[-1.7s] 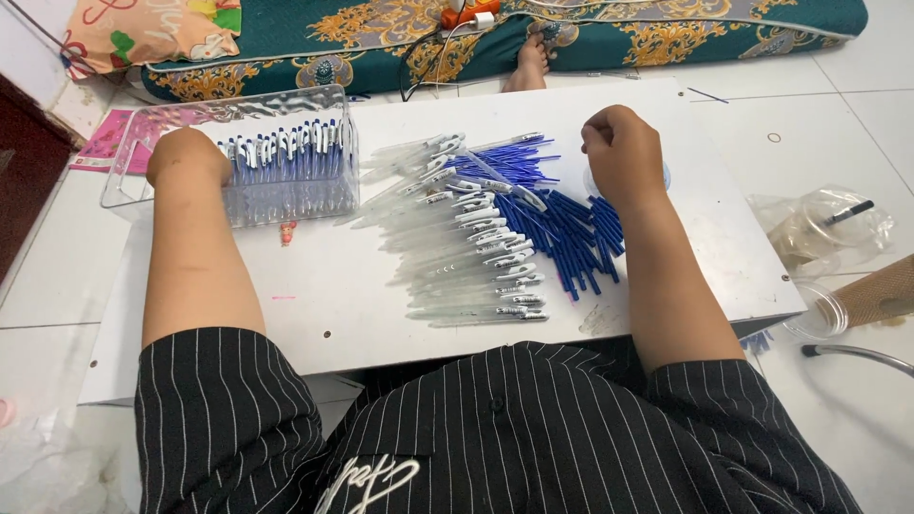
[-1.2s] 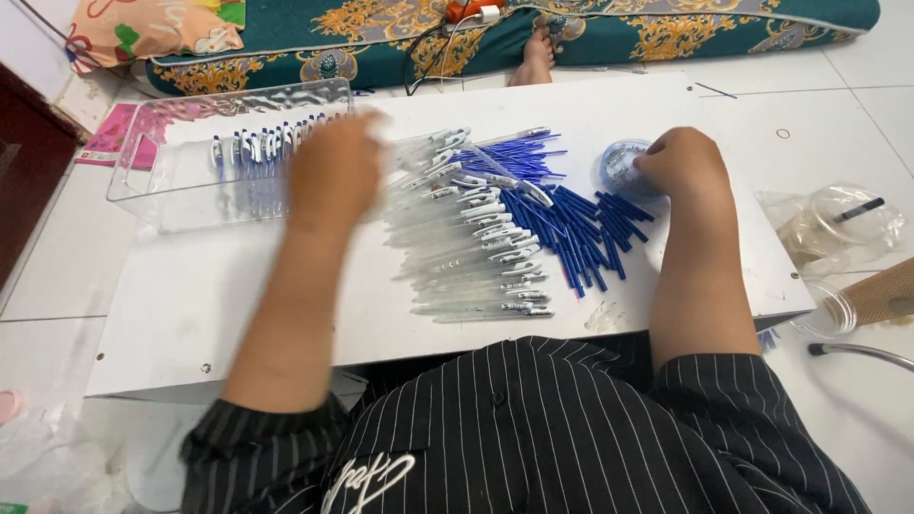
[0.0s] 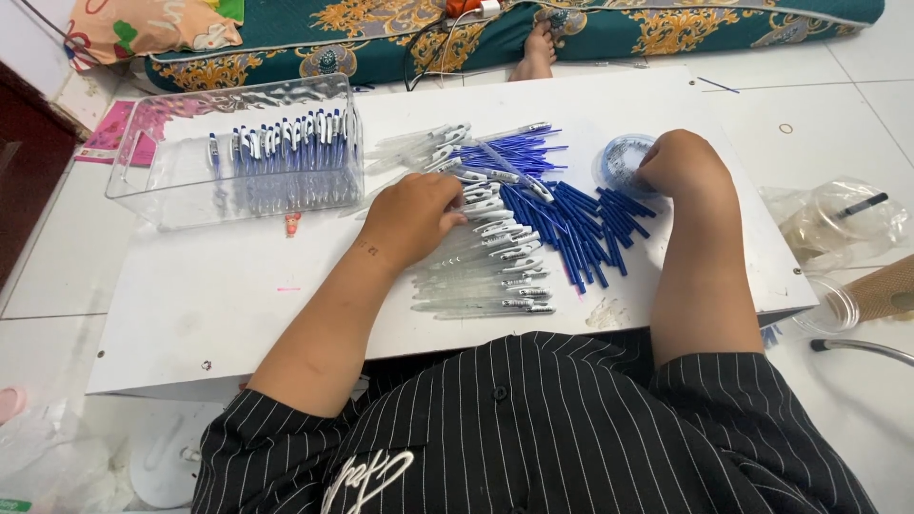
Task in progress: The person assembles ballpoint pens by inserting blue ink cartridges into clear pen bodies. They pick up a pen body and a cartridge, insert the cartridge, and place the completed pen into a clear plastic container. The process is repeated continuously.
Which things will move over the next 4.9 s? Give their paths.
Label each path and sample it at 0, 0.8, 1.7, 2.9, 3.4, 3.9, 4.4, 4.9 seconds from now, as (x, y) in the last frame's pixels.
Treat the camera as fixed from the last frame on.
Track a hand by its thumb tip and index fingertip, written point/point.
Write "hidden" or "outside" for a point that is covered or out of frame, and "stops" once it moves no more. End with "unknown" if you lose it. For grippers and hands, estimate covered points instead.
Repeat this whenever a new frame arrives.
clear pen body with white clip: (468, 197) (487, 176) (490, 175) (466, 154) (472, 166) (465, 155) (468, 156) (478, 179)
dark blue plastic pen tube: hidden hidden hidden hidden hidden hidden (514, 147) (497, 172)
left hand: (460, 217)/(454, 207) (470, 189)/(483, 170) (470, 189)/(491, 167) (454, 166)/(462, 150) (464, 182)/(471, 167) (455, 167)/(457, 153) (455, 168)/(461, 154) (468, 187)/(477, 172)
right hand: (645, 177)/(645, 166) (526, 154)/(509, 151) (535, 142)/(517, 135) (538, 149)/(529, 147) (536, 148)/(532, 109) (532, 201)/(536, 192) (529, 153)/(513, 144) (507, 174)/(493, 159)

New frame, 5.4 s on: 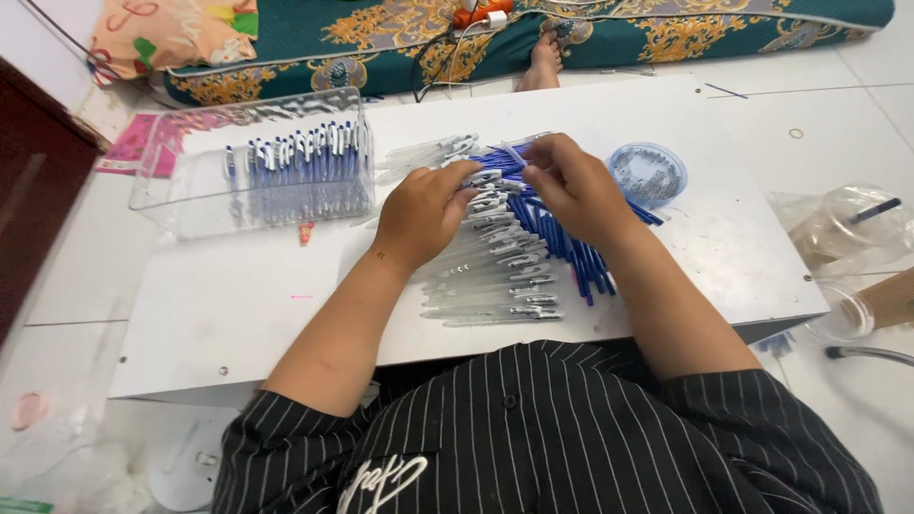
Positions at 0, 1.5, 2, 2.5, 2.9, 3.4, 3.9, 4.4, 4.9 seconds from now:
clear pen body with white clip: (483, 177) (488, 180) (493, 182) (489, 178) (492, 179) (486, 177) (454, 155) hidden hidden
left hand: (473, 190)/(476, 167) (474, 195)/(478, 157) (475, 197)/(483, 162) (473, 193)/(476, 165) (474, 194)/(480, 172) (471, 191)/(470, 172) (446, 172)/(441, 155) (216, 167)/(201, 154) (245, 166)/(228, 153)
right hand: (529, 172)/(523, 150) (520, 157)/(512, 181) (523, 149)/(519, 198) (519, 157)/(510, 177) (524, 153)/(514, 178) (524, 161)/(513, 159) (577, 137)/(558, 135) (665, 125)/(658, 132) (641, 161)/(644, 151)

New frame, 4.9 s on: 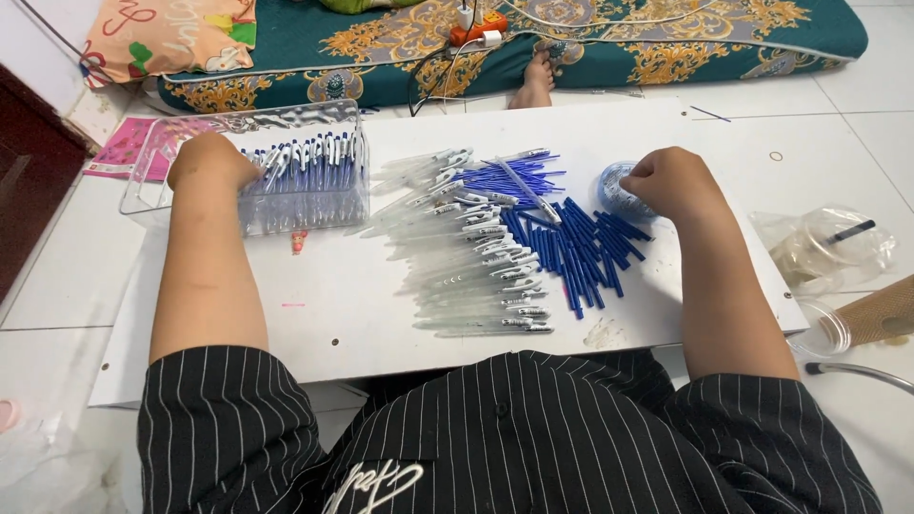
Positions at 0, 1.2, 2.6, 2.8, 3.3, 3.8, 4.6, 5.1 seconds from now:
clear pen body with white clip: hidden (482, 191) (482, 189) (481, 194) (453, 157) (457, 167) stops
left hand: (244, 175)/(227, 161) (444, 220)/(458, 206) (468, 197)/(479, 182) (474, 202)/(483, 188) (441, 167)/(448, 163) (450, 175)/(450, 166) (442, 178)/(447, 166) (447, 182)/(451, 170)
right hand: (632, 184)/(635, 174) (620, 120)/(615, 120) (510, 179)/(494, 170) (505, 182)/(488, 168) (539, 180)/(537, 166) (526, 199)/(520, 187) (580, 133)/(572, 134) (584, 128)/(576, 131)

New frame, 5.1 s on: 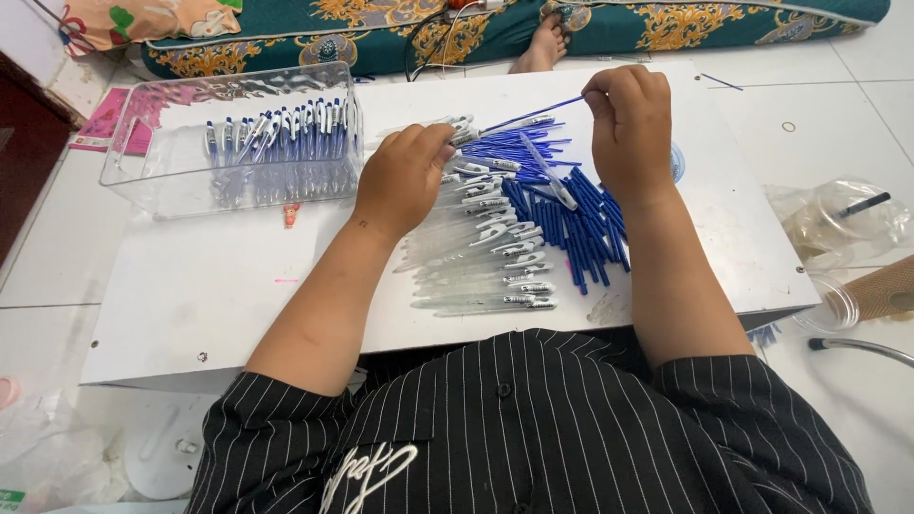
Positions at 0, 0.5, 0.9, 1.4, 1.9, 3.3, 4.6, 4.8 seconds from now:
clear pen body with white clip: (460, 137) (458, 133) (468, 143) (477, 146) (479, 150) (496, 164) hidden hidden
dark blue plastic pen tube: hidden hidden hidden (509, 144) (534, 126) hidden hidden hidden
left hand: (448, 151)/(452, 138) (448, 145)/(451, 135) (458, 151)/(460, 142) (466, 156)/(469, 144) (468, 160)/(473, 146) (483, 173)/(486, 159) (385, 150)/(390, 129) (455, 197)/(458, 181)
right hand: (596, 90)/(587, 93) (511, 187)/(513, 180) (518, 190)/(520, 188) (533, 151)/(505, 127) (535, 133)/(549, 118) (527, 132)/(522, 172) (645, 133)/(653, 129) (655, 140)/(657, 133)

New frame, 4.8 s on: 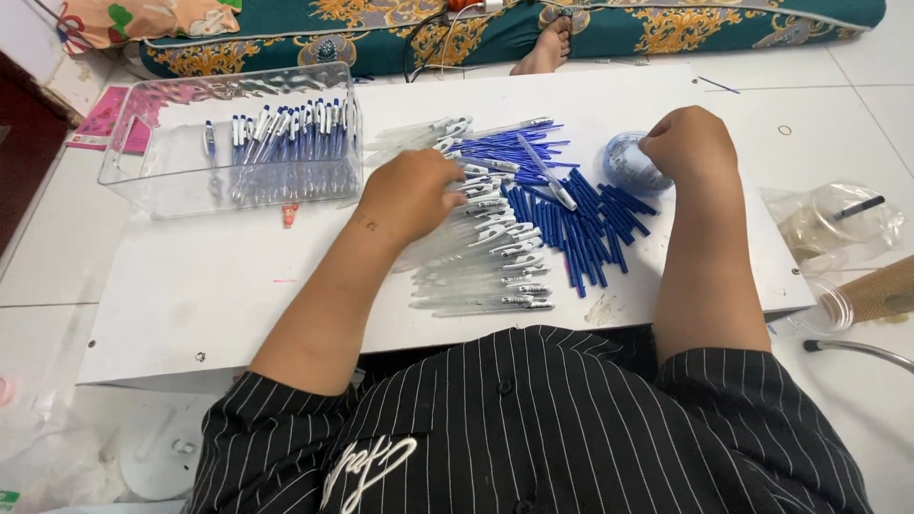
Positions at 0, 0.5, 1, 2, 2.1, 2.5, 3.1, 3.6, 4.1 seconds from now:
clear pen body with white clip: hidden (475, 188) (476, 167) (486, 164) (485, 165) (488, 174) (470, 152) (472, 152) (464, 143)
left hand: (455, 198)/(458, 182) (463, 198)/(465, 191) (459, 177)/(462, 166) (474, 172)/(488, 150) (475, 172)/(488, 151) (486, 176)/(500, 155) (460, 161)/(480, 140) (466, 161)/(484, 142) (456, 154)/(468, 140)
right hand: (652, 144)/(654, 137) (632, 151)/(633, 145) (640, 152)/(642, 143) (517, 165)/(501, 155) (520, 161)/(504, 151) (509, 167)/(503, 156) (541, 157)/(538, 145) (540, 171)/(542, 168) (533, 147)/(524, 144)

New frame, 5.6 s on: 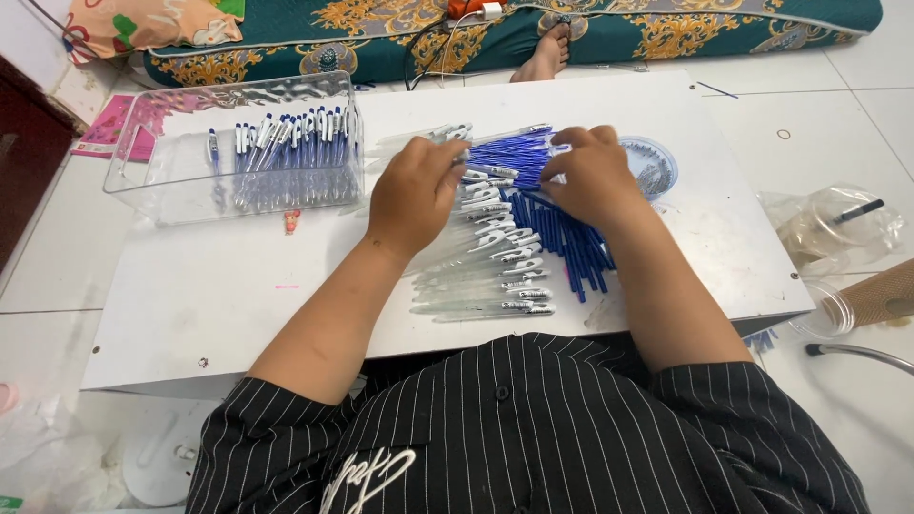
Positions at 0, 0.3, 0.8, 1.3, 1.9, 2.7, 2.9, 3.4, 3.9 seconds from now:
clear pen body with white clip: (460, 153) (467, 162) (459, 154) (467, 163) (474, 163) (477, 169) (478, 171) (480, 180) (477, 163)
dark blue plastic pen tube: hidden hidden hidden hidden (501, 153) (499, 165) (498, 167) (496, 176) (515, 146)
left hand: (458, 164)/(463, 148) (466, 172)/(471, 155) (453, 166)/(462, 141) (460, 175)/(471, 153) (466, 176)/(479, 152) (471, 181)/(483, 157) (472, 182)/(485, 159) (474, 189)/(483, 172) (470, 180)/(487, 154)
right hand: (550, 189)/(545, 175) (539, 188)/(537, 181) (533, 183)/(531, 175) (528, 198)/(525, 190) (518, 162)/(499, 142) (508, 162)/(497, 153) (508, 164)/(496, 156) (503, 177)/(491, 168) (527, 152)/(512, 146)

